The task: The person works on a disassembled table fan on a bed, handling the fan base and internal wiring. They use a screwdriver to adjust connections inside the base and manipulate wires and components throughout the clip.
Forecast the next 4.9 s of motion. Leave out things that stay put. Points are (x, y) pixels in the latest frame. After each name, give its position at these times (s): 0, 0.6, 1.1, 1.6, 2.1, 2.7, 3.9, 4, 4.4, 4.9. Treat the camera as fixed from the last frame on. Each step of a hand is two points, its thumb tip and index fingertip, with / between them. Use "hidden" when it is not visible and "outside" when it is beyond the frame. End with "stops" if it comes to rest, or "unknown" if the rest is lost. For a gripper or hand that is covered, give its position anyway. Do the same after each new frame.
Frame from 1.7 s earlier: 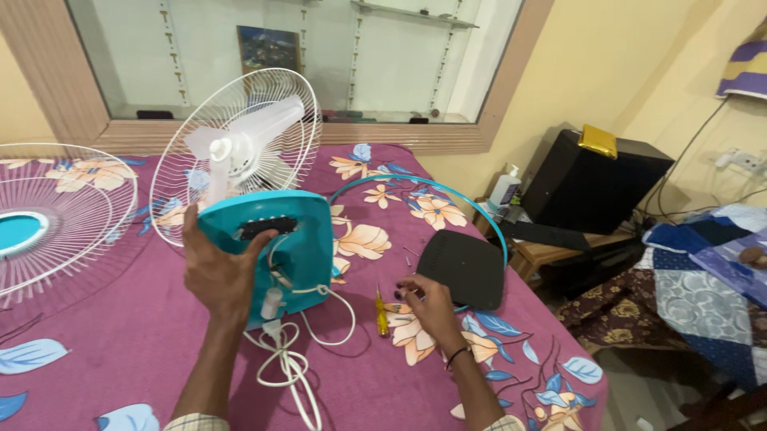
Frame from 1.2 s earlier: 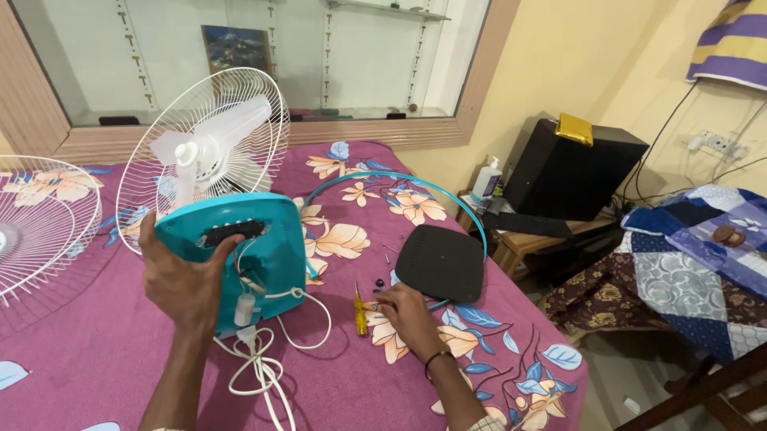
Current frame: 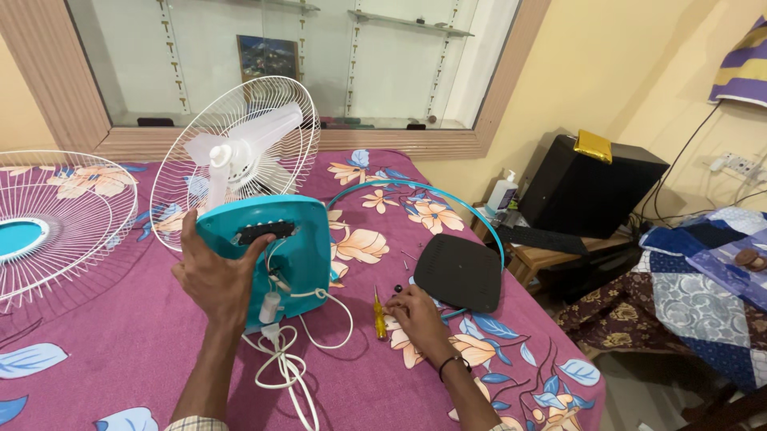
small metal screw: hidden (391, 293) (344, 263) (304, 232) (312, 234) (305, 234) stops
left hand: (273, 239)/(190, 213) (275, 240)/(190, 215) (279, 238)/(197, 215) (277, 236)/(197, 214) (282, 239)/(202, 218) stops
right hand: (389, 308)/(387, 304) (391, 295)/(393, 296) (345, 260)/(344, 260) (308, 231)/(310, 227) (317, 238)/(316, 233) (312, 237)/(309, 231) (303, 233)/(309, 239) (303, 232)/(312, 243) (305, 234)/(317, 226) (307, 239)/(307, 232)

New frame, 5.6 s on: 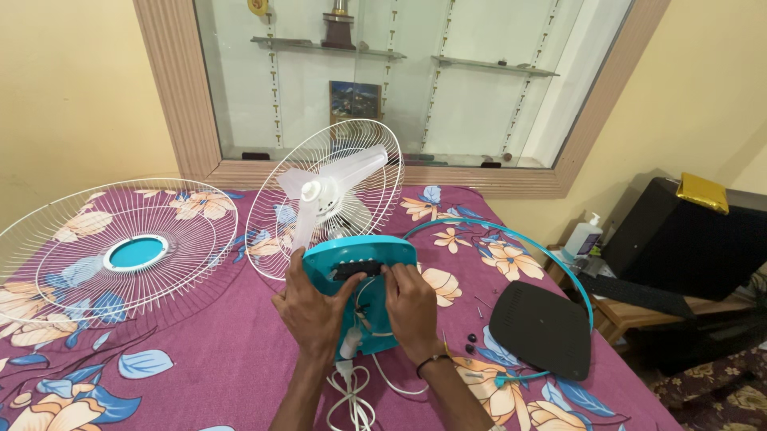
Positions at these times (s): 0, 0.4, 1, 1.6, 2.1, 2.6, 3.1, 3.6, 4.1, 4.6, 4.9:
right hand: (385, 270)/(392, 282) (385, 274)/(396, 263) (383, 274)/(391, 280) (392, 278)/(388, 270) (388, 278)/(397, 268) (388, 277)/(391, 271) (388, 276)/(390, 278) (434, 302)/(441, 306) (487, 351)/(477, 339) (479, 364)/(476, 355) (477, 362)/(479, 356)

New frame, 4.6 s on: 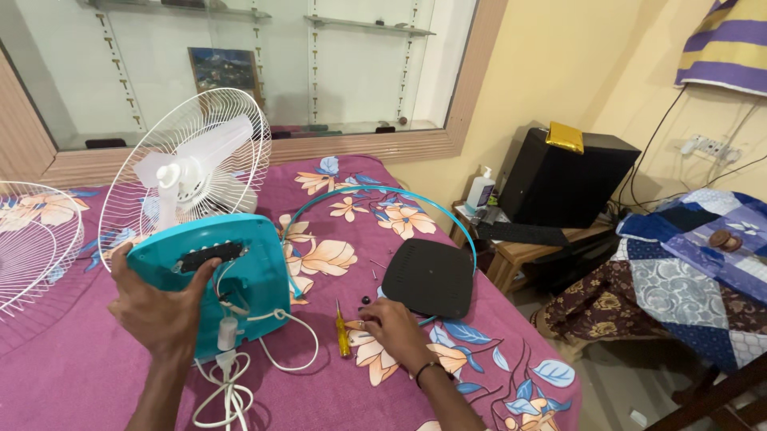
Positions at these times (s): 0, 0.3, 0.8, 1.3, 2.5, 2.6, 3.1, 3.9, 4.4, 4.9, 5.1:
small metal screw: hidden hidden (355, 301) (278, 280) (183, 275) (183, 274) (176, 274) hidden hidden hidden hidden
left hand: (218, 261)/(130, 250) (218, 262)/(126, 248) (221, 266)/(125, 249) (208, 265)/(138, 239) (195, 275)/(129, 245) stops
right hand: (364, 324)/(362, 316) (362, 322)/(364, 317) (356, 302)/(356, 299) (281, 286)/(279, 283) (187, 279)/(183, 269) (186, 278)/(183, 268) (178, 281)/(178, 271) (174, 284)/(171, 276) (168, 281)/(182, 263) (165, 277)/(181, 283) (163, 280)/(183, 280)

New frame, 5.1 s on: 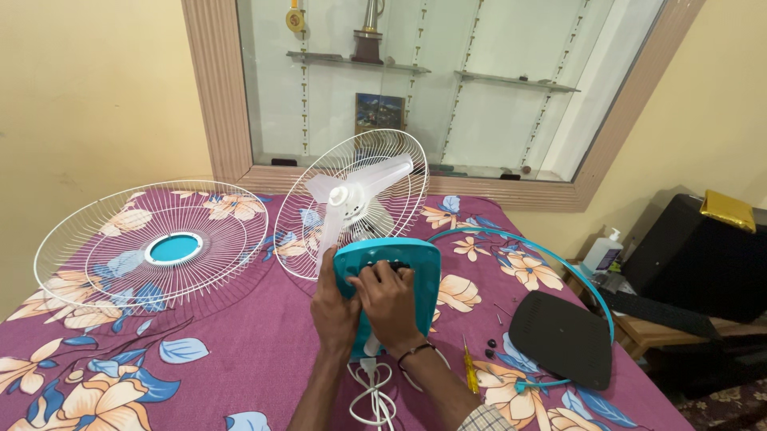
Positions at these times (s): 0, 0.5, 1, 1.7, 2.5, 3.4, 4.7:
table fan with teal base: (383, 254) (384, 253) (384, 254) (384, 253) (384, 254) (383, 257) (407, 259)
left hand: (362, 278)/(332, 246) (365, 282)/(331, 246) (362, 282)/(330, 246) (365, 280)/(330, 246) (374, 278)/(330, 248) (375, 280)/(328, 249) (389, 351)/(362, 305)
right hand: (349, 279)/(361, 282) (362, 289)/(360, 272) (358, 289)/(357, 277) (361, 291)/(356, 277) (377, 287)/(380, 276) (395, 295)/(399, 294) (420, 327)/(421, 326)

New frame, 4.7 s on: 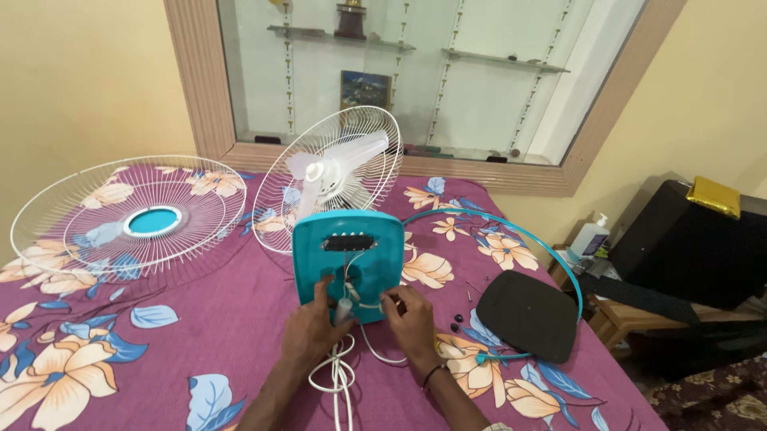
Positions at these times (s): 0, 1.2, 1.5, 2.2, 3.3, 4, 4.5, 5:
table fan with teal base: (348, 227) (348, 227) (348, 227) (348, 227) (350, 222) (360, 222) stops
white cylindrical capacitor: (343, 311) (344, 298) (345, 284) (353, 258) (340, 265) (347, 261) stops
left hand: (353, 318)/(330, 274) (353, 309)/(348, 289) (347, 293)/(350, 273) (351, 267)/(344, 253) (333, 270)/(336, 255) (326, 267)/(321, 255) (344, 278)/(345, 253) (348, 274)/(349, 253)
right hand: (383, 296)/(384, 295) (369, 290)/(371, 288) (373, 282)/(372, 275) (376, 284)/(385, 265) (351, 281)/(350, 260) (359, 273)/(356, 255) (362, 272)/(362, 255) (367, 272)/(363, 254)

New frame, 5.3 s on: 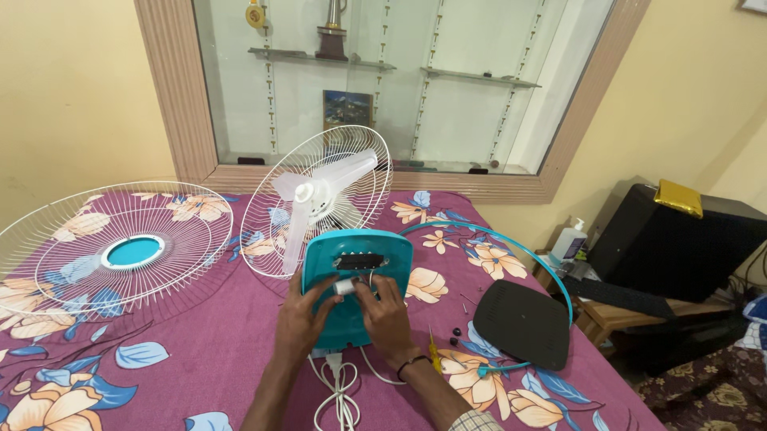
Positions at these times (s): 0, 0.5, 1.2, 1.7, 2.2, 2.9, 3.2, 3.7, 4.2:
small metal screw: hidden hidden hidden hidden hidden (444, 352) (422, 333) (347, 315) (339, 316)
right hand: (358, 296)/(356, 280) (359, 298)/(354, 280) (392, 317)/(402, 292) (456, 329)/(455, 317) (459, 357)/(457, 349) (449, 355)/(448, 352) (426, 334)/(425, 332) (347, 319)/(347, 313) (342, 320)/(339, 314)

